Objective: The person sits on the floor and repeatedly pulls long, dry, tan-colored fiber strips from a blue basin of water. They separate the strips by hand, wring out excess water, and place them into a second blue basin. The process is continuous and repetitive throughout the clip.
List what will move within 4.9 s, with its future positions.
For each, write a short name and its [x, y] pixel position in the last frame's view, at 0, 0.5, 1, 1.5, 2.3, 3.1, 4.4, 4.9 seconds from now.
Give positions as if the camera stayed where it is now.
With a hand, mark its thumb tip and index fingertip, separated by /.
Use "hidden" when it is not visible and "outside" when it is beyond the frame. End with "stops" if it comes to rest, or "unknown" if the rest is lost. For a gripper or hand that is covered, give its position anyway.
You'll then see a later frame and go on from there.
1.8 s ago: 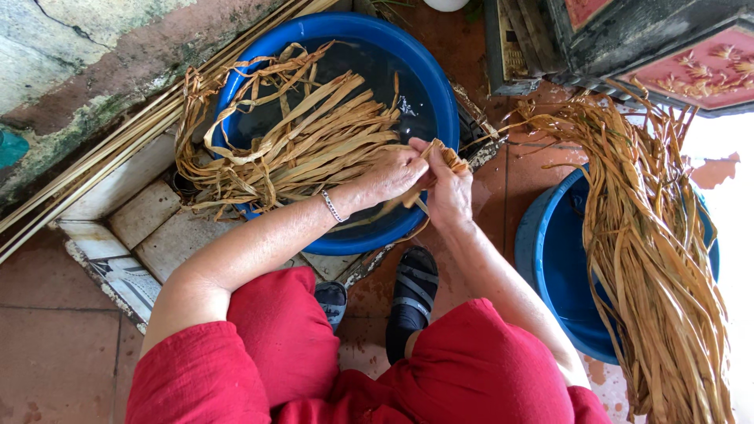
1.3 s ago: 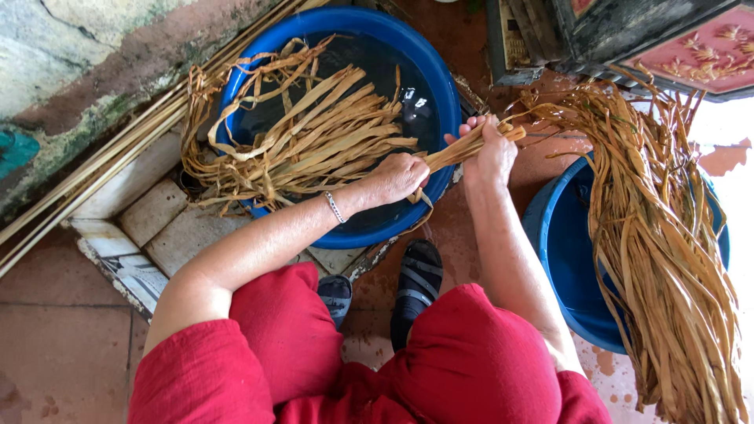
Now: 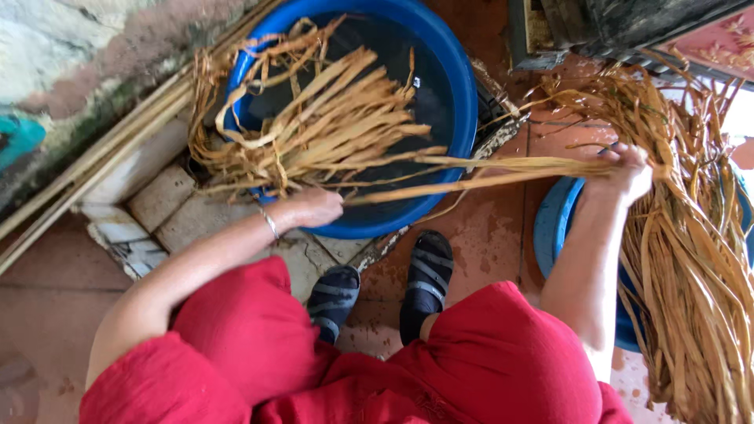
bundle of tan fiber strips: [518, 172] [479, 176] [446, 201] [434, 177] [427, 173] [486, 154] [432, 182] [423, 186]
left hand: [335, 211]/[330, 216] [357, 194]/[369, 178] [383, 178]/[386, 165] [371, 208]/[378, 200] [418, 153]/[422, 170] [412, 188]/[399, 192] [337, 157]/[340, 150] [383, 166]/[381, 169]
right hand: [640, 144]/[638, 141] [533, 137]/[515, 140] [457, 158]/[443, 164] [459, 129]/[449, 126] [434, 139]/[419, 138] [564, 110]/[562, 109] [446, 144]/[439, 152] [435, 142]/[421, 144]

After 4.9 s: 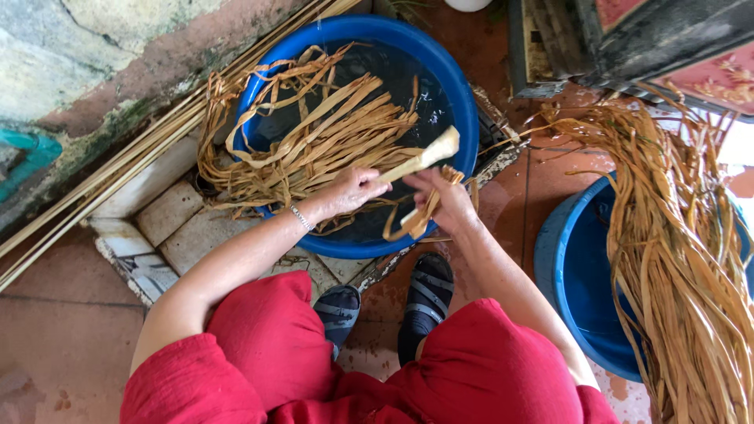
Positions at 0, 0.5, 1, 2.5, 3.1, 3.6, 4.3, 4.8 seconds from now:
bundle of tan fiber strips: [424, 210] [451, 185] [447, 188] [512, 195] [462, 175] [445, 213] [447, 199] [453, 192]
left hand: [385, 190]/[383, 192] [398, 194]/[395, 195] [442, 176]/[436, 184] [391, 221]/[382, 224] [336, 210]/[341, 198] [349, 191]/[348, 186] [417, 182]/[416, 174] [424, 188]/[420, 203]
right hand: [436, 167]/[422, 169] [485, 149]/[468, 143] [460, 157]/[448, 147] [650, 175]/[654, 167] [499, 149]/[496, 158] [447, 182]/[452, 172] [451, 158]/[446, 156] [488, 152]/[477, 161]

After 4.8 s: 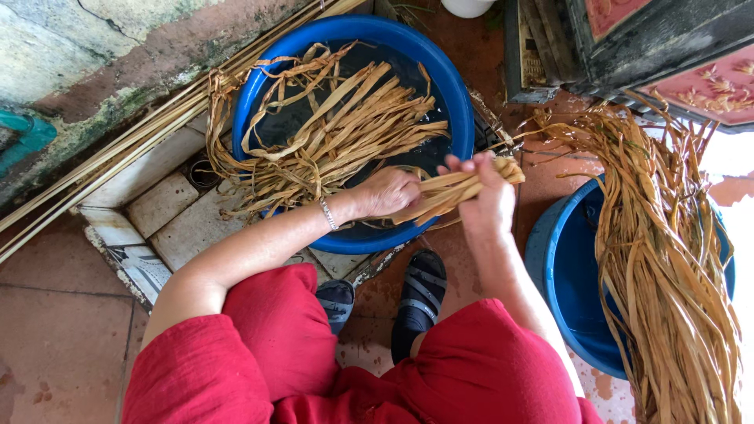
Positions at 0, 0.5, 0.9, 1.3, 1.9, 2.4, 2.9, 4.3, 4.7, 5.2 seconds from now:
bundle of tan fiber strips: [448, 191] [503, 179] [531, 176] [480, 165] [442, 197] [413, 203] [439, 183] [397, 157] [350, 156] [362, 152]
left hand: [420, 186]/[415, 201] [375, 205]/[368, 211] [330, 210]/[326, 212] [324, 194]/[331, 192] [360, 168]/[353, 165] [381, 178]/[385, 178] [363, 214]/[360, 212] [381, 148]/[386, 140] [395, 106]/[398, 105] [415, 99]/[412, 114]
right hand: [483, 153]/[472, 162] [608, 146]/[611, 148] [717, 161]/[709, 169] [546, 130]/[532, 135] [446, 164]/[441, 167] [416, 168]/[405, 169] [467, 139]/[458, 134] [402, 141]/[396, 132] [382, 72]/[390, 70] [397, 77]/[406, 70]

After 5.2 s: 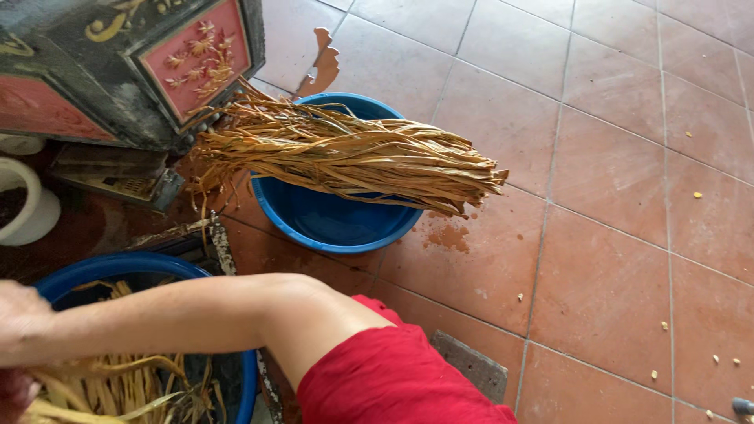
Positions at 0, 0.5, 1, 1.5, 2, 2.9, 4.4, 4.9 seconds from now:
bundle of tan fiber strips: [65, 395] [73, 261] [107, 235] [165, 217] [185, 198] [190, 272] [48, 245] [140, 200]
left hand: [36, 319]/[59, 323] [76, 291]/[110, 292] [109, 292]/[134, 294] [146, 314]/[162, 327] [189, 364]/[196, 366] [65, 385]/[70, 384] [35, 287]/[80, 288] [118, 317]/[142, 326]
right hand: outside [26, 209]/[38, 199] [49, 162]/[72, 157] [138, 91]/[156, 92] [163, 80]/[168, 84] [137, 282]/[139, 279] outside [105, 76]/[111, 81]

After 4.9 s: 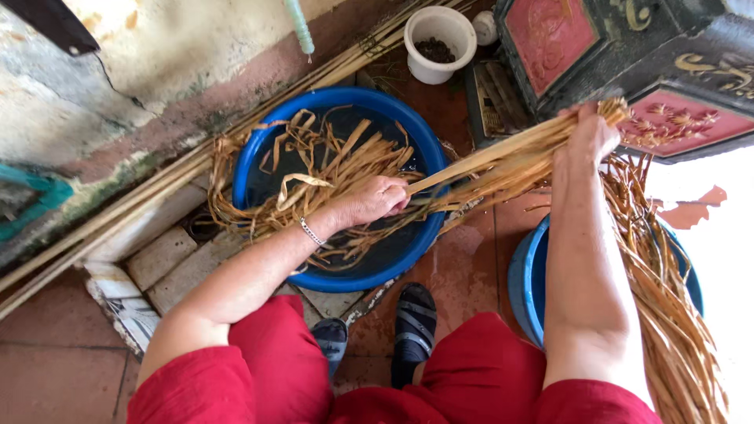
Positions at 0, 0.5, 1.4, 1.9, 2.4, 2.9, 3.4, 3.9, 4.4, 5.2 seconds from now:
bundle of tan fiber strips: [501, 163] [523, 173] [536, 166] [462, 137] [457, 132] [384, 222] [350, 257] [393, 205] [512, 156] [687, 312]
left hand: [402, 192]/[398, 210] [372, 204]/[366, 220] [322, 224]/[317, 231] [445, 212]/[428, 105] [366, 180]/[360, 183] [332, 250]/[337, 245] [308, 262]/[308, 263] [341, 246]/[347, 198] [396, 204]/[397, 203] [561, 215]/[616, 183]
right hand: [602, 88]/[597, 92] [662, 115]/[649, 113] [681, 106]/[660, 113] [554, 35]/[541, 67] unknown

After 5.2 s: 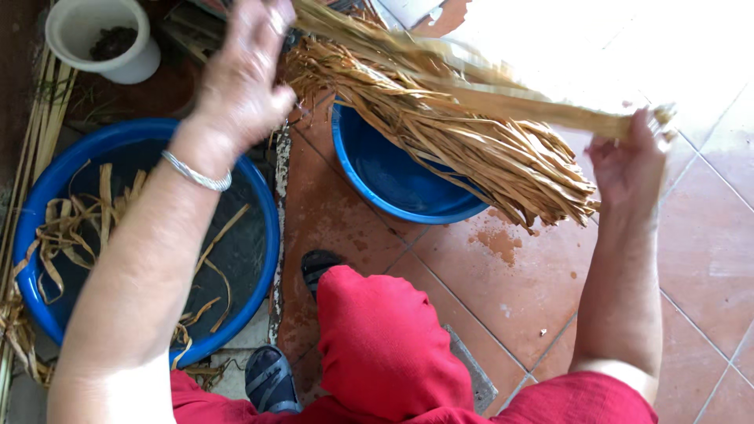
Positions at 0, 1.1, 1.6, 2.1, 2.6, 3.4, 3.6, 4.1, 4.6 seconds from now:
bundle of tan fiber strips: [459, 80] [456, 126] hidden hidden hidden hidden hidden hidden hidden
single thin tan fiber strip: [218, 239] [218, 239] [217, 238] [236, 259] [206, 252] [223, 238] [237, 221] [244, 240] [244, 252]
left hand: [284, 92]/[279, 26] [159, 254]/[152, 244] [227, 273]/[222, 258] [229, 265]/[229, 262] [216, 243]/[222, 229] [211, 261]/[217, 261] [213, 256]/[218, 260] [206, 294]/[210, 295] [220, 298]/[223, 291]
right hand: [645, 111]/[626, 110] [531, 156]/[531, 152] [283, 200]/[286, 194] [241, 214]/[239, 223] [201, 233]/[196, 233] [249, 168]/[247, 169] [284, 130]/[278, 135] [283, 116]/[281, 124] [221, 176]/[224, 177]

